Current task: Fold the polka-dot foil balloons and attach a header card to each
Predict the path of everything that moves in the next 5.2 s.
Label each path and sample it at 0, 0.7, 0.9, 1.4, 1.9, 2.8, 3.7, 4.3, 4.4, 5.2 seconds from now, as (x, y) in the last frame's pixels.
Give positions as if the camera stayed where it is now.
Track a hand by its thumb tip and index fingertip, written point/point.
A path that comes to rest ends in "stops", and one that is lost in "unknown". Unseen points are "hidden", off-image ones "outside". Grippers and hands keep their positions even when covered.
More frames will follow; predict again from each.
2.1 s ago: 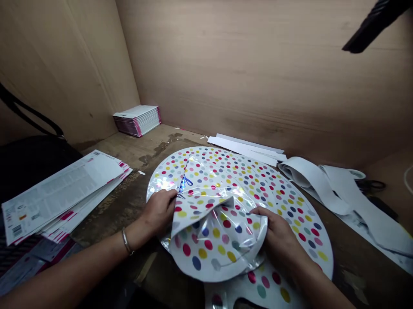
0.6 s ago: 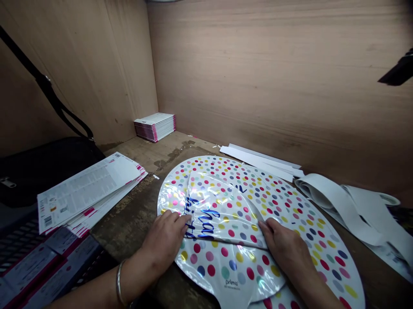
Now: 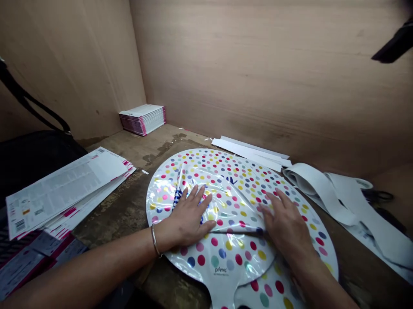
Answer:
polka-dot foil birthday balloon: (216, 206) (209, 204) (208, 203) (207, 203) (225, 175) (218, 213) (216, 213) (214, 210) (214, 210) (232, 218)
left hand: (214, 223)/(213, 196) (190, 200)/(187, 180) (186, 202)/(188, 184) (188, 184)/(177, 176) (211, 168)/(212, 163) (185, 212)/(185, 217) (181, 214)/(182, 218) (185, 205)/(192, 197) (184, 204)/(190, 196) (214, 216)/(218, 195)
right hand: (251, 209)/(253, 200) (216, 213)/(213, 197) (217, 213)/(214, 196) (216, 213)/(215, 195) (248, 174)/(248, 161) (250, 234)/(248, 243) (246, 241)/(240, 232) (241, 213)/(244, 222) (240, 213)/(243, 222) (255, 230)/(258, 212)

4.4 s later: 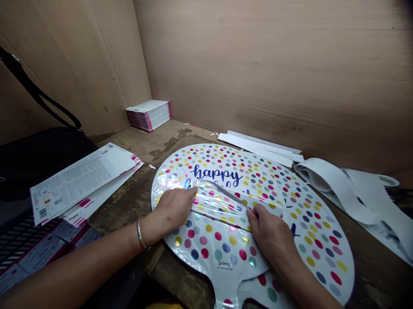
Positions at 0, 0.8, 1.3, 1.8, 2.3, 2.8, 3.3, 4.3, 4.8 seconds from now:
polka-dot foil birthday balloon: (221, 204) (240, 213) (243, 211) (228, 226) (229, 197) (227, 196) (229, 196) (227, 224) (273, 213)
left hand: (191, 198)/(197, 191) (221, 211)/(225, 190) (221, 212)/(226, 191) (211, 221)/(219, 223) (209, 206)/(207, 210) (211, 197)/(214, 195) (224, 215)/(228, 198) (218, 187)/(213, 196) (101, 183)/(100, 182)
right hand: (248, 208)/(251, 218) (264, 225)/(267, 208) (234, 198)/(236, 194) (249, 228)/(237, 200) (244, 214)/(238, 220) (241, 204)/(239, 207) (238, 216)/(231, 189) (233, 215)/(229, 198) unknown

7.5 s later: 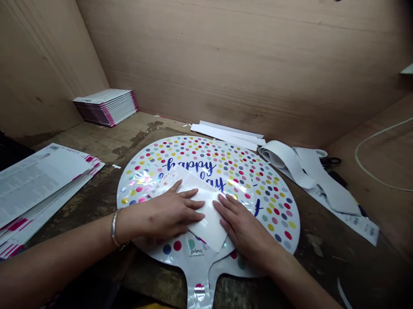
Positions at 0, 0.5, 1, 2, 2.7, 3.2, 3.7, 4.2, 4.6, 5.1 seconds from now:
white printed header card sleeve: (197, 209) (201, 207) (203, 205) (204, 206) (204, 205) (205, 206) (206, 208) (201, 205) (202, 201) (207, 193)
left hand: (189, 229)/(209, 220) (193, 229)/(199, 208) (195, 225)/(205, 206) (196, 225)/(205, 206) (195, 226)/(205, 206) (194, 225)/(205, 206) (193, 224)/(204, 206) (185, 222)/(198, 203) (190, 240)/(200, 200) (201, 224)/(199, 223)
right hand: (227, 221)/(216, 204) (215, 228)/(206, 222) (207, 219)/(204, 219) (208, 219)/(200, 220) (210, 225)/(205, 230) (203, 215)/(201, 221) (232, 209)/(226, 203) (269, 246)/(263, 229) (214, 238)/(214, 219) (218, 230)/(211, 217)

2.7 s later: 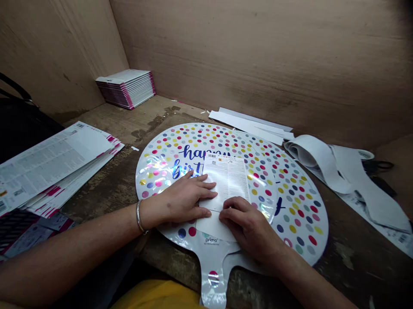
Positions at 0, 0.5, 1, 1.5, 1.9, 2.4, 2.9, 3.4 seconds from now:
white printed header card sleeve: (224, 196) (225, 196) (226, 198) (219, 195) (220, 190) (224, 183) (224, 180) (224, 176)
left hand: (210, 215)/(220, 196) (209, 214)/(220, 196) (208, 213)/(219, 196) (199, 210)/(213, 193) (204, 227)/(216, 190) (216, 214)/(213, 213) (215, 205)/(215, 207) (211, 193)/(211, 170)
right hand: (226, 216)/(220, 221) (219, 206)/(216, 211) (252, 203)/(244, 196) (291, 247)/(285, 229) (229, 229)/(230, 211) (234, 222)/(226, 208) (238, 209)/(232, 207) (231, 196)/(246, 192)

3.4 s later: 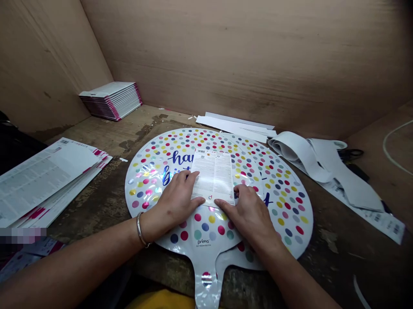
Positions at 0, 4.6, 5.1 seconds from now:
left hand: (201, 197)/(199, 173) outside unknown

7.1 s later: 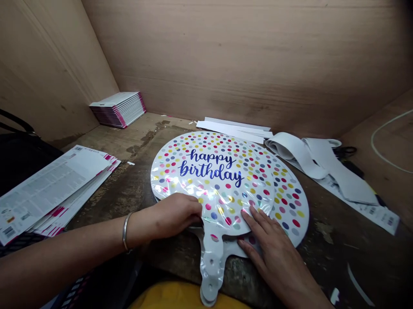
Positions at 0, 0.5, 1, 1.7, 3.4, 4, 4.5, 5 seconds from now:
polka-dot foil birthday balloon: (211, 173) (212, 171) (212, 171) (212, 171) (249, 104) (269, 102) (298, 100) (209, 176)
left hand: (199, 218)/(202, 223) (199, 207)/(194, 212) (207, 206)/(207, 211) (207, 181)/(204, 188) (209, 171)/(209, 157) (209, 172)/(209, 157) (205, 161)/(197, 135) (161, 193)/(170, 188)
right hand: (244, 238)/(243, 212) (231, 238)/(217, 214) (237, 232)/(236, 204) (231, 242)/(231, 251) (296, 67)/(302, 71) unknown

